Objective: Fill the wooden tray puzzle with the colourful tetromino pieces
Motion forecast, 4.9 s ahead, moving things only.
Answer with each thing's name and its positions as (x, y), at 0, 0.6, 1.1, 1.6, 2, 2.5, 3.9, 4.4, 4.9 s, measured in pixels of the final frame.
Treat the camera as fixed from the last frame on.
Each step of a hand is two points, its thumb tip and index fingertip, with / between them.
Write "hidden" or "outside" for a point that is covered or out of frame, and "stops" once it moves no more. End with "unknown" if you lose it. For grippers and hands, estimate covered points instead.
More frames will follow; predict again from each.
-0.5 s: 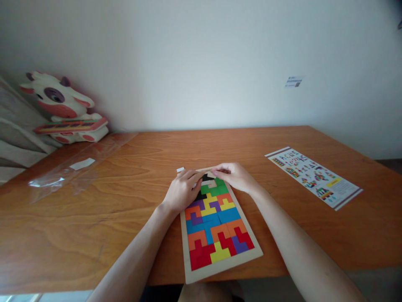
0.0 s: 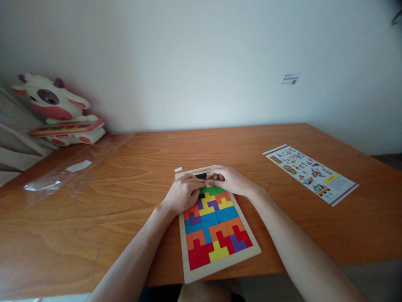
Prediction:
black bar piece: (201, 175) (201, 175) (201, 175) (201, 175) (201, 175) hidden hidden hidden (205, 161)
small white puzzle piece: (178, 169) (179, 170) (174, 170) (176, 170) (189, 174) hidden hidden hidden hidden
left hand: (197, 187)/(210, 187) (178, 171)/(181, 170) (174, 171)/(174, 169) (175, 168)/(176, 165) (191, 174)/(194, 170) (201, 184)/(203, 185) (209, 174)/(209, 173) (211, 175)/(211, 175) (201, 166)/(202, 168)
right hand: (209, 182)/(206, 180) (216, 168)/(215, 168) (217, 168)/(215, 169) (215, 170)/(213, 171) (210, 179)/(208, 176) (209, 179)/(208, 176) (216, 163)/(214, 160) (216, 161)/(214, 159) (213, 163)/(208, 163)

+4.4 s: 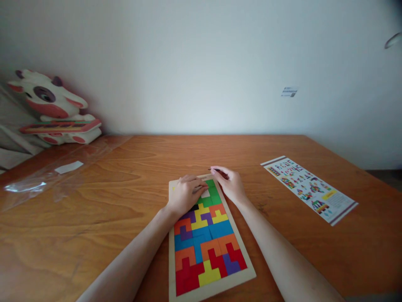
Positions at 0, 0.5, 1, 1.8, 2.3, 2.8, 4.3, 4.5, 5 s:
black bar piece: hidden (201, 171) (195, 167) (197, 169) (196, 168) (198, 170) (194, 165) (196, 167) (202, 174)
black bar piece: (197, 186) (197, 186) (197, 186) (197, 186) (197, 186) (197, 186) (197, 186) (196, 186) (206, 184)
green puzzle piece: (211, 185) (211, 185) hidden hidden (225, 180) (219, 185) (223, 176) hidden hidden
left hand: (206, 185)/(207, 184) (197, 176)/(197, 177) (193, 172)/(193, 175) (195, 174)/(195, 176) (195, 173)/(195, 176) (196, 174)/(196, 176) (189, 168)/(190, 168) (191, 169)/(192, 170) (198, 176)/(198, 175)
right hand: (213, 171)/(210, 168) (209, 173)/(204, 172) (206, 181)/(209, 180) (210, 181)/(210, 180) (220, 173)/(218, 171) (206, 193)/(206, 186) (210, 175)/(213, 177) (202, 179)/(210, 176) (212, 178)/(217, 175)

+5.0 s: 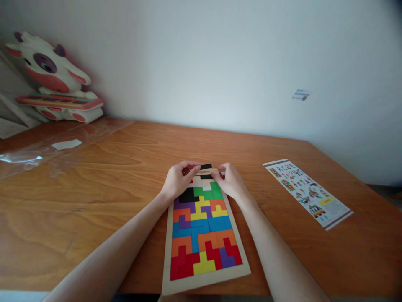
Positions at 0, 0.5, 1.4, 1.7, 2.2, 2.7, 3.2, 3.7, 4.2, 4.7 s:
black bar piece: (205, 166) (210, 176) (204, 166) (205, 167) (205, 167) (206, 167) (200, 165) (204, 170) stops
left hand: (201, 167)/(200, 167) (205, 179)/(205, 177) (200, 166)/(198, 168) (200, 166)/(198, 168) (200, 166)/(198, 168) (200, 166)/(198, 169) (194, 164)/(194, 163) (198, 169)/(199, 168) stops
right hand: (214, 171)/(219, 169) (219, 167)/(220, 171) (202, 186)/(204, 184) (202, 185)/(206, 183) (208, 181)/(208, 179) (203, 183)/(206, 183) (211, 179)/(205, 182) (202, 183)/(207, 182) (202, 182)/(208, 181) (206, 180)/(208, 178)

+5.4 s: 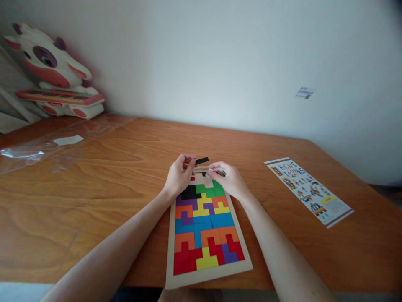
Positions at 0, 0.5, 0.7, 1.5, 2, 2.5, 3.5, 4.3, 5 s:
black bar piece: (202, 160) (202, 160) (203, 163) (214, 173) stops
green puzzle piece: (223, 174) (219, 179) (222, 177) hidden hidden hidden (222, 161) (197, 161) (197, 163)
left hand: (196, 160)/(195, 159) (196, 160)/(195, 159) (198, 162)/(198, 161) (208, 176)/(208, 178) (214, 185)/(216, 182) (199, 169)/(200, 163) (193, 162)/(195, 159) (199, 164)/(198, 166) (200, 164)/(199, 166)
right hand: (208, 171)/(208, 168) (204, 181)/(204, 181) (208, 175)/(206, 176) (222, 164)/(220, 165) (218, 169)/(218, 169) (226, 169)/(226, 167) (223, 160)/(222, 159) (202, 173)/(203, 172) (199, 180)/(203, 180)

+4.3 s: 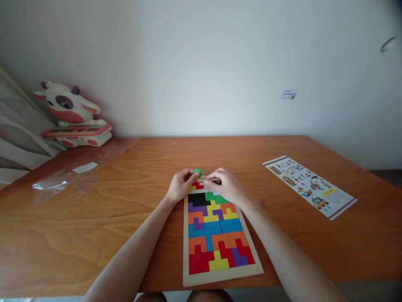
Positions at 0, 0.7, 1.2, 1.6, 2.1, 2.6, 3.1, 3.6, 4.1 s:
green puzzle piece: (199, 172) (199, 173) (201, 177) (208, 186) (209, 188) stops
small white puzzle piece: hidden hidden hidden hidden hidden (221, 178) (215, 181) (210, 184) (211, 181)
left hand: (201, 174)/(200, 176) (201, 174)/(201, 176) (203, 179)/(202, 173) (208, 185)/(210, 181) (207, 188)/(208, 186) (205, 183)/(206, 185) (192, 187)/(198, 185) (192, 187)/(199, 185) (197, 181)/(195, 182)
right hand: (204, 182)/(206, 181) (203, 189)/(206, 188) (213, 174)/(209, 174) (213, 174)/(209, 174) (213, 177)/(211, 176) (213, 187)/(213, 179) (212, 181)/(208, 182) (201, 188)/(201, 186) (202, 185)/(202, 184)

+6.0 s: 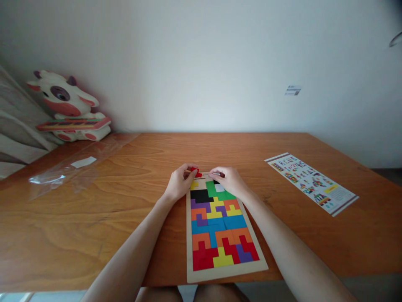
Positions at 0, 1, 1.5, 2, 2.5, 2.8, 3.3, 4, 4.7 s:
yellow puzzle piece: (194, 185) (194, 185) (194, 185) (194, 185) (194, 185) (193, 184) (194, 183) (199, 177) (213, 166)
left hand: (198, 171)/(198, 169) (194, 172)/(196, 171) (197, 171)/(193, 168) (197, 169)/(194, 167) (193, 166)/(190, 165) (192, 166)/(190, 166) (192, 168)/(189, 165) (193, 172)/(191, 168) (199, 177)/(198, 176)
right hand: (209, 174)/(208, 176) (207, 173)/(206, 181) (215, 164)/(213, 173) (213, 167)/(210, 168) (199, 181)/(199, 178) (195, 184)/(195, 183) (197, 184)/(197, 183) (195, 182)/(201, 179) (207, 168)/(209, 172)

